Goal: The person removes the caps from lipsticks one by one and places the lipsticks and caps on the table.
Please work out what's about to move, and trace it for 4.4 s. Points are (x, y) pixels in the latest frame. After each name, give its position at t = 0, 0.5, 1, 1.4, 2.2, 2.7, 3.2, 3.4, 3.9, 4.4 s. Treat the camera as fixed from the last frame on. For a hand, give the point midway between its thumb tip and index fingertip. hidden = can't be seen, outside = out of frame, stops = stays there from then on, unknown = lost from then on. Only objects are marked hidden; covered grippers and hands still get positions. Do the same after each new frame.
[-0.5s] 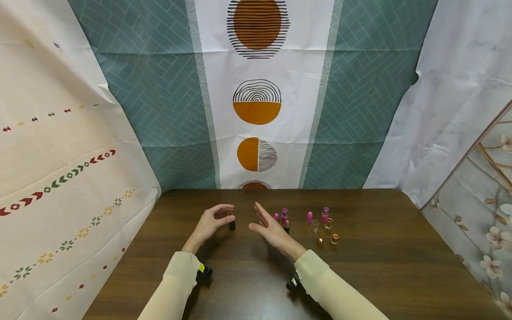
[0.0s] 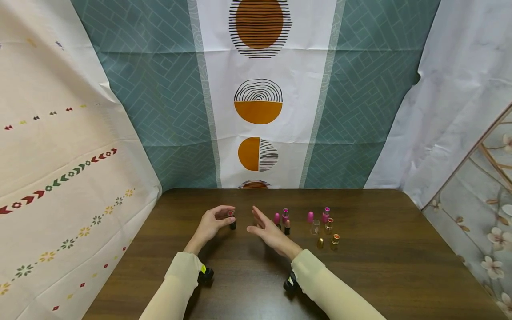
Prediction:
black lipstick tube: (233, 225) (235, 228) (238, 229) (240, 231) (242, 226) (250, 230) (271, 227) (282, 225) (293, 228) (292, 237)
black lipstick cap: (232, 215) (233, 219) (235, 220) (237, 222) (240, 215) (245, 213) (251, 213) (259, 218) (274, 229) hidden
left hand: (232, 215) (232, 213) (234, 212) (236, 213) (239, 206) (243, 205) (248, 206) (257, 211) (274, 222) (281, 236)
right hand: (248, 216) (243, 219) (239, 223) (237, 227) (238, 222) (247, 232) (268, 229) (278, 227) (289, 232) (289, 239)

